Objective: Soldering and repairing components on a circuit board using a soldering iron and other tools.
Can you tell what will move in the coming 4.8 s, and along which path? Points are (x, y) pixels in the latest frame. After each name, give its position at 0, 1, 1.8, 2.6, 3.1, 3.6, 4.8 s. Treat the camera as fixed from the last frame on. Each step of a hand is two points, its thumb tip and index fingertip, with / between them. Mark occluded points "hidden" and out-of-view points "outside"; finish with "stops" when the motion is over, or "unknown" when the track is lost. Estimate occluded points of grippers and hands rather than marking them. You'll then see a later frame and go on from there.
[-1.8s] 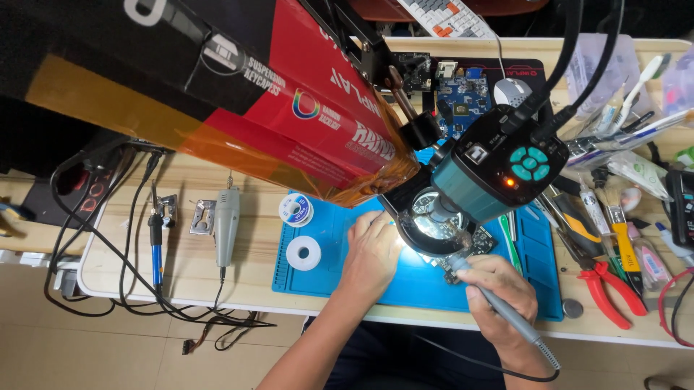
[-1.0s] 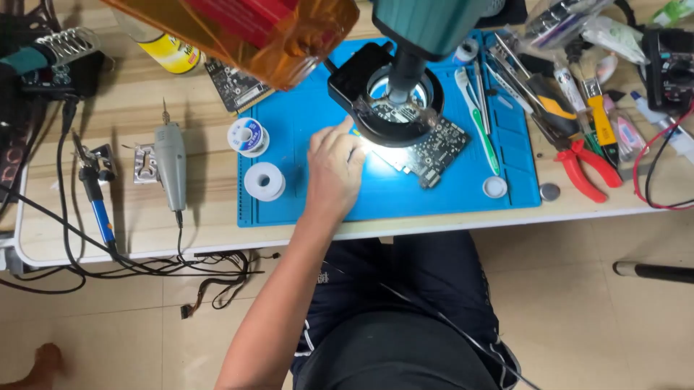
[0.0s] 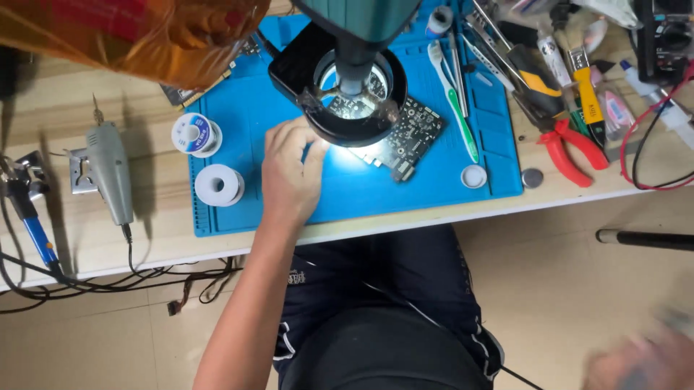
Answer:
grey soldering iron: hidden (497, 260) (461, 228) (418, 156) (418, 153) (420, 150) (446, 144)
left hand: (323, 137)/(323, 142) (325, 144)/(327, 147) (314, 135)/(320, 140) (291, 138)/(304, 142) (297, 140)/(311, 139) (322, 140)/(327, 140) (337, 118)/(325, 117)

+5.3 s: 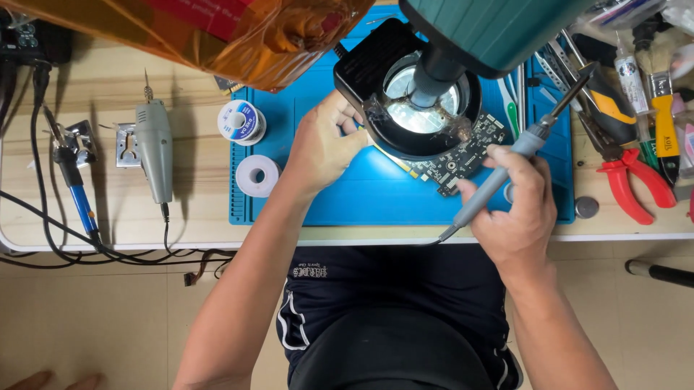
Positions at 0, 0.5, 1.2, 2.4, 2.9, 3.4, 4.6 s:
grey soldering iron: (510, 165) (516, 146) (562, 125) (544, 157) (538, 153) (536, 155) (522, 158)
black circuit board: (450, 149) (462, 126) (491, 105) (495, 114) (492, 117) (497, 118) (487, 116)
plain white spool: (257, 175) (257, 175) (257, 175) (257, 175) (257, 175) (157, 128) (215, 114)
left hand: (367, 132)/(370, 118) (375, 123)/(360, 129) (367, 108)/(357, 114) (242, 152)/(243, 134) (271, 196)/(240, 150) (175, 144)/(121, 106) (250, 136)/(224, 105)
right hand: (457, 177)/(496, 151) (481, 146)/(512, 137) (510, 128)/(551, 107) (486, 160)/(530, 134) (491, 162)/(525, 134) (489, 164)/(523, 132) (483, 167)/(515, 133)

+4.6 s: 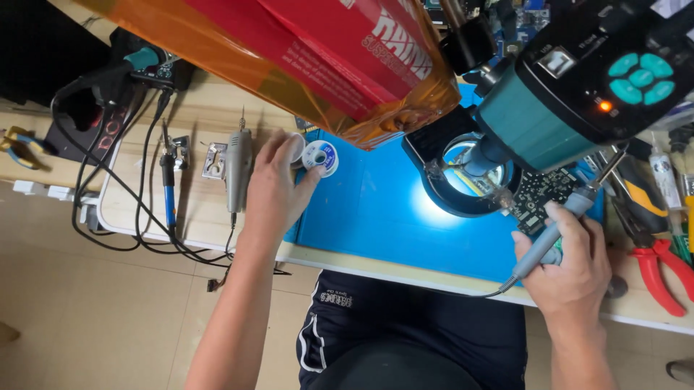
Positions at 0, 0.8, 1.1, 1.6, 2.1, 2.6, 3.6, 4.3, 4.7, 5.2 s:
grey soldering iron: (557, 230) (564, 232) (565, 230) (568, 228) (567, 233) (565, 234) (502, 253) (480, 247) (480, 243) (483, 242)
left hand: (319, 172)/(303, 144) (226, 83)/(226, 74) (226, 88)/(223, 80) (219, 94)/(208, 91) (266, 125)/(269, 131) (366, 210)/(366, 215) (454, 232)/(455, 234) (451, 230)/(461, 228) (448, 223)/(452, 219) (447, 226)/(448, 222)
right hand: (519, 231)/(553, 207) (524, 226)/(561, 206) (523, 225)/(560, 204) (525, 224)/(562, 206) (523, 228)/(560, 207) (522, 227)/(557, 210) (470, 242)/(487, 234) (459, 226)/(480, 219) (461, 219)/(480, 219) (461, 220)/(480, 218)

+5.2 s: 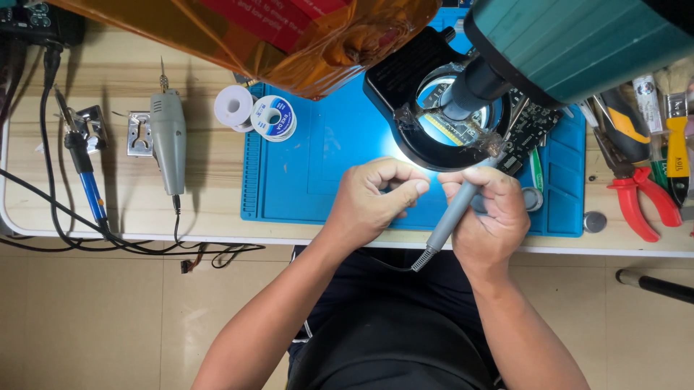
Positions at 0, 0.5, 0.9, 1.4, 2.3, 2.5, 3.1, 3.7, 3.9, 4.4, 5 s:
grey soldering iron: (464, 199) (512, 200) (549, 192) (536, 197) (515, 204) (519, 201) (522, 188) (405, 201) (374, 179) (381, 181) (381, 182)
short thin red wire: hidden hidden hidden hidden outside outside (352, 50) (304, 164) (299, 177) (309, 195) (344, 223)
left hand: (423, 185)/(424, 180) (393, 218)/(385, 229) (283, 284)/(269, 281) (328, 240)/(335, 221) (364, 3)/(355, 2) (354, 26)/(347, 23) (344, 72)/(340, 57) (317, 173)/(324, 163) (327, 193)/(328, 187) (354, 205)/(353, 201) (388, 227)/(385, 216)
right hand: (438, 176)/(459, 173) (488, 189)/(497, 178) (532, 197)/(544, 171) (529, 199)/(536, 175) (522, 198)/(527, 178) (520, 194)/(526, 177) (548, 212)/(522, 188) (411, 239)/(411, 217) (384, 218)/(381, 196) (391, 232)/(394, 223) (405, 227)/(409, 213)

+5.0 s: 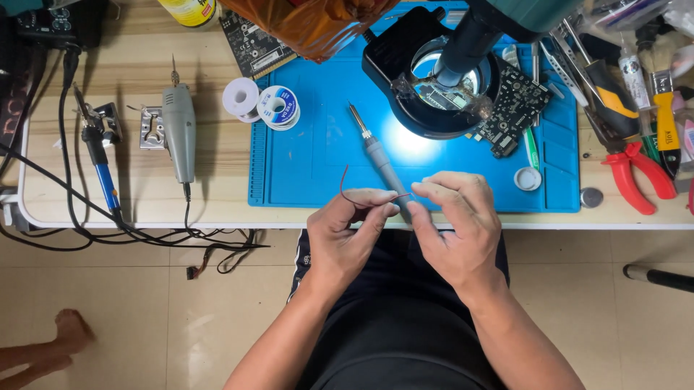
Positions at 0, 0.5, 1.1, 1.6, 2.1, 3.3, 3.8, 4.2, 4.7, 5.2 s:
short thin red wire: (349, 198) (358, 205) (354, 203) (373, 209) (388, 233) (332, 188) (338, 190) (351, 197) (361, 200) (366, 201)
red-handled long-nose pliers: (626, 159) (626, 159) (626, 159) (626, 159) (626, 159) (625, 161) (655, 168) (554, 256) (474, 246) (472, 246)
left hand: (392, 201)/(388, 191) (395, 207)/(393, 198) (388, 205)/(387, 198) (400, 210)/(398, 201) (416, 232)/(414, 224) (387, 188)/(386, 180) (389, 174)/(387, 163) (407, 181)/(399, 178) (420, 188)/(408, 182) (425, 194)/(415, 187)
right hand: (409, 200)/(412, 186) (425, 201)/(421, 197) (431, 208)/(423, 203) (426, 214)/(419, 216) (425, 229)/(423, 233) (619, 177)/(644, 171) (642, 201)/(661, 184) (546, 277)/(547, 243) (485, 279)/(452, 248) (482, 273)/(468, 272)

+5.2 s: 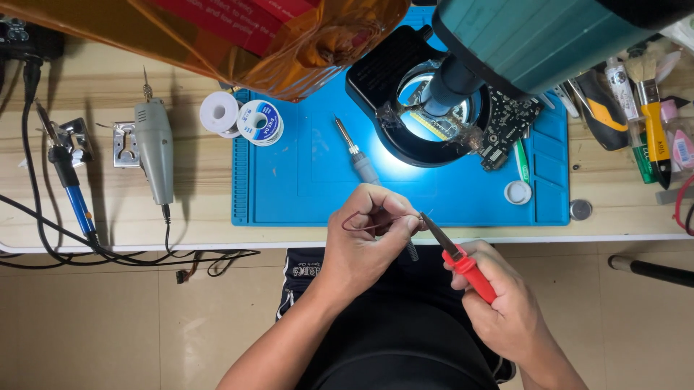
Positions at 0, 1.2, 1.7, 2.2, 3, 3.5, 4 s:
red-handled long-nose pliers: (463, 263) (467, 257) (465, 259) (464, 252) (475, 244) (543, 218) (608, 177)
left hand: (414, 220)/(404, 214) (302, 153)/(297, 117) (253, 87)/(261, 89) (375, 176)/(368, 176) (411, 194)/(408, 207) (384, 180)/(383, 197) (376, 182)/(375, 199)
right hand: (473, 290)/(459, 289) (474, 281)/(461, 277) (472, 278)/(460, 274) (470, 257)/(468, 253) (486, 259)/(479, 253) (536, 237)/(543, 229) (578, 193)/(609, 189)

